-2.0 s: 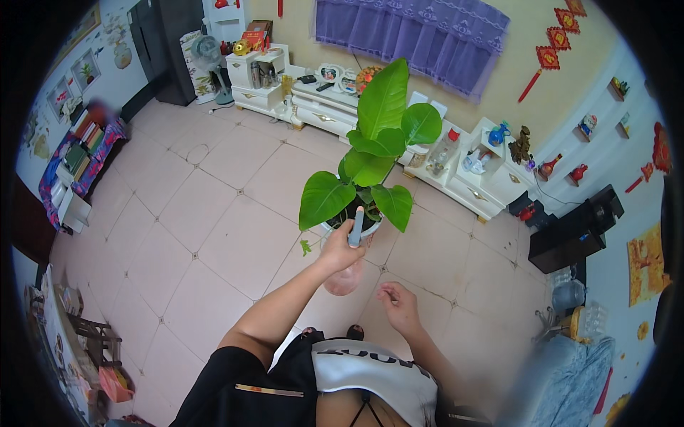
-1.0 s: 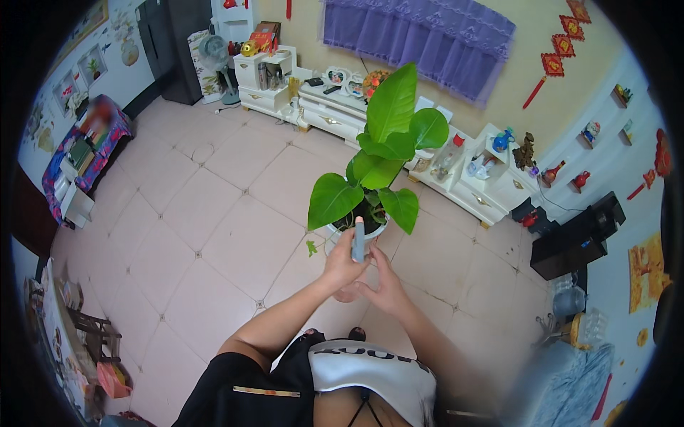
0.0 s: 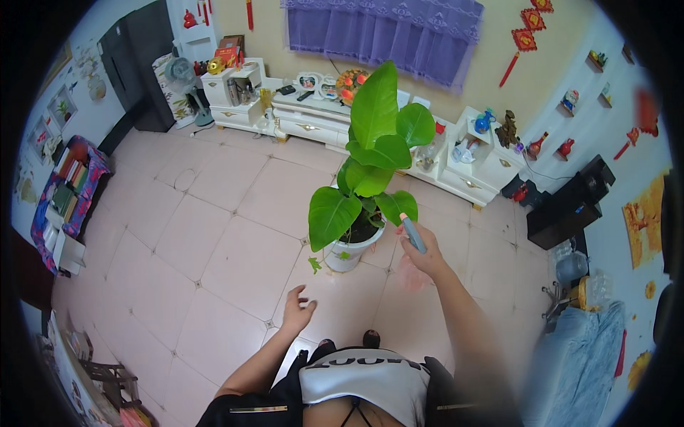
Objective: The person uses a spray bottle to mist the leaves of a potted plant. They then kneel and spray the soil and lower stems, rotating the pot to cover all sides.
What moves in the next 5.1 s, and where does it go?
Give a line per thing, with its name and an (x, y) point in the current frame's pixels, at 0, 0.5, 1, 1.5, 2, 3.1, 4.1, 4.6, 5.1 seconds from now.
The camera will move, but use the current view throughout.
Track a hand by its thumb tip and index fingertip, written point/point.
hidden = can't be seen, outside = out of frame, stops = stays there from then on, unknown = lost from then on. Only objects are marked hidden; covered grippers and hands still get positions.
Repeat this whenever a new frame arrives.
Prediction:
pink spray bottle with grey trigger head: (414, 257) (427, 249) (447, 234) (447, 227) (441, 204) (431, 164) (425, 142) (436, 150) (433, 145)
left hand: (314, 303)/(302, 287) (270, 347)/(266, 348) (343, 336)/(335, 336) (343, 346)/(340, 346) (351, 335)/(348, 335) (426, 331)/(422, 335) (424, 329)/(419, 331) (422, 329)/(419, 332) (416, 323)/(411, 326)
right hand: (401, 239)/(401, 232) (414, 232)/(413, 228) (431, 226)/(426, 220) (432, 221)/(425, 216) (427, 200)/(422, 198) (418, 164)/(412, 162) (412, 148)/(406, 147) (421, 147)/(417, 146) (417, 134)/(416, 135)

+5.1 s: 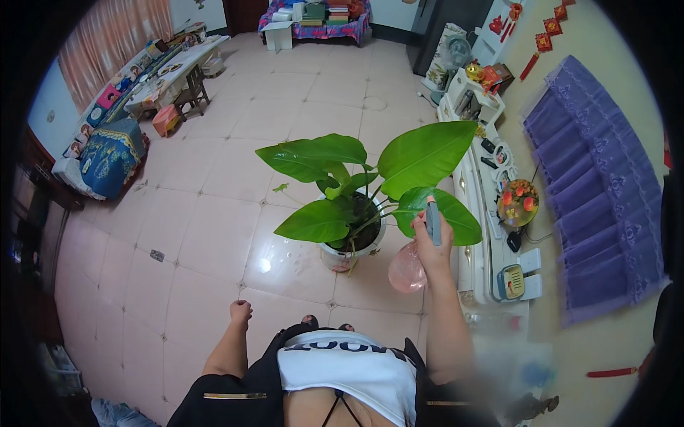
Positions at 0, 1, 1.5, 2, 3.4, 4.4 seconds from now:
pink spray bottle with grey trigger head: (418, 251) (383, 273) (378, 280) (384, 265) (368, 273) (372, 281)
left hand: (248, 304)/(247, 302) (242, 312)/(242, 310) (242, 312)/(241, 309) (243, 311)/(242, 309) (240, 319)/(239, 316) (238, 316)/(237, 313)
right hand: (418, 219)/(420, 220) (377, 248)/(379, 246) (374, 256)/(376, 253) (390, 237)/(393, 232) (363, 247)/(368, 244) (363, 261)/(366, 258)

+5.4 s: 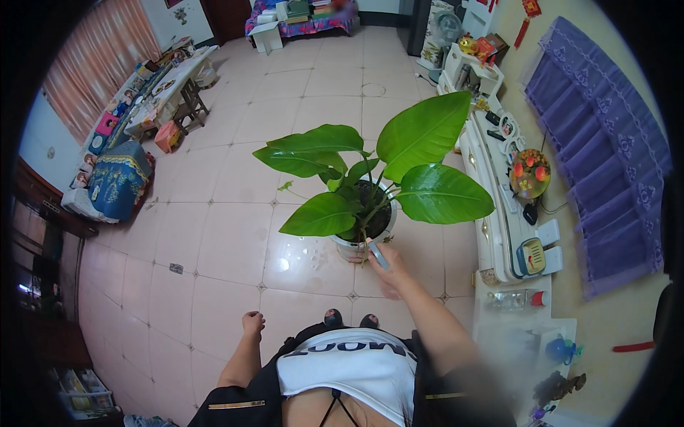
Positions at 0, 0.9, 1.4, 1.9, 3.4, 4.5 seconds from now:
pink spray bottle with grey trigger head: (386, 272) (395, 271) (405, 260) (420, 236) (453, 206) (510, 169)
left hand: (261, 315)/(260, 313) (260, 312)/(259, 309) (261, 311)/(261, 309) (264, 317)/(264, 315) (321, 327)/(315, 325) (325, 347)/(321, 345)
right hand: (370, 256)/(371, 249) (384, 254)/(386, 247) (401, 229)/(404, 224) (420, 201)/(421, 201) (437, 194)/(435, 193) (489, 163)/(486, 159)

